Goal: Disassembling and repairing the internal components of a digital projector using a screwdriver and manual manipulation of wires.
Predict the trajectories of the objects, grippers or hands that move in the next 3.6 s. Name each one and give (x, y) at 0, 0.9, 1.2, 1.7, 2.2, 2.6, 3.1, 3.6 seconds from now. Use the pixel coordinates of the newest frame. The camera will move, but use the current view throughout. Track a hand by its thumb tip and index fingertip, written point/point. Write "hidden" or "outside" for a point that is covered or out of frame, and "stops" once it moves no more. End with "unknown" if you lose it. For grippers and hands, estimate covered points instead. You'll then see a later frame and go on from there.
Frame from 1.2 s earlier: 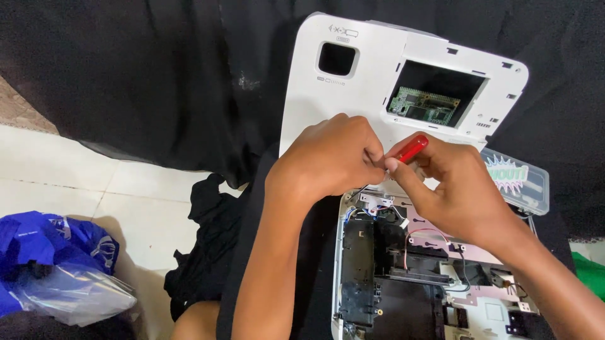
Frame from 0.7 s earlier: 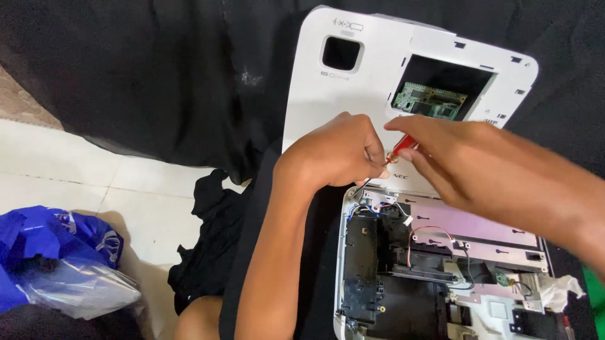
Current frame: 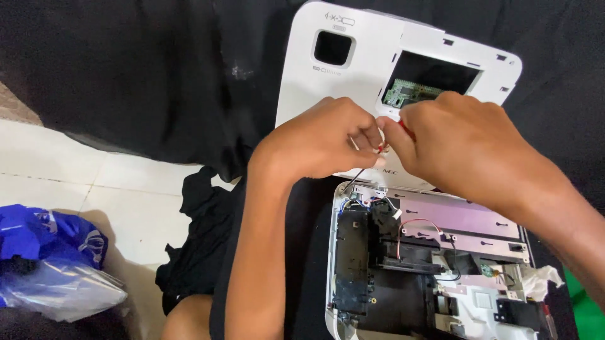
red-handled screwdriver: (381, 149) (373, 160) (371, 168) (375, 147) (358, 149) (370, 139) (390, 149) (367, 153)
left hand: (375, 157)/(369, 160) (361, 159)/(380, 165) (367, 148)/(364, 161) (381, 163)/(370, 162) (356, 160)/(367, 158) (369, 154)/(355, 147) (389, 168)/(390, 165) (371, 159)/(366, 162)
right hand: (389, 124)/(428, 155) (366, 129)/(407, 141) (390, 117)/(419, 158) (388, 145)/(413, 148) (359, 130)/(392, 139) (376, 139)/(402, 133) (391, 151)/(429, 146) (361, 152)/(393, 153)

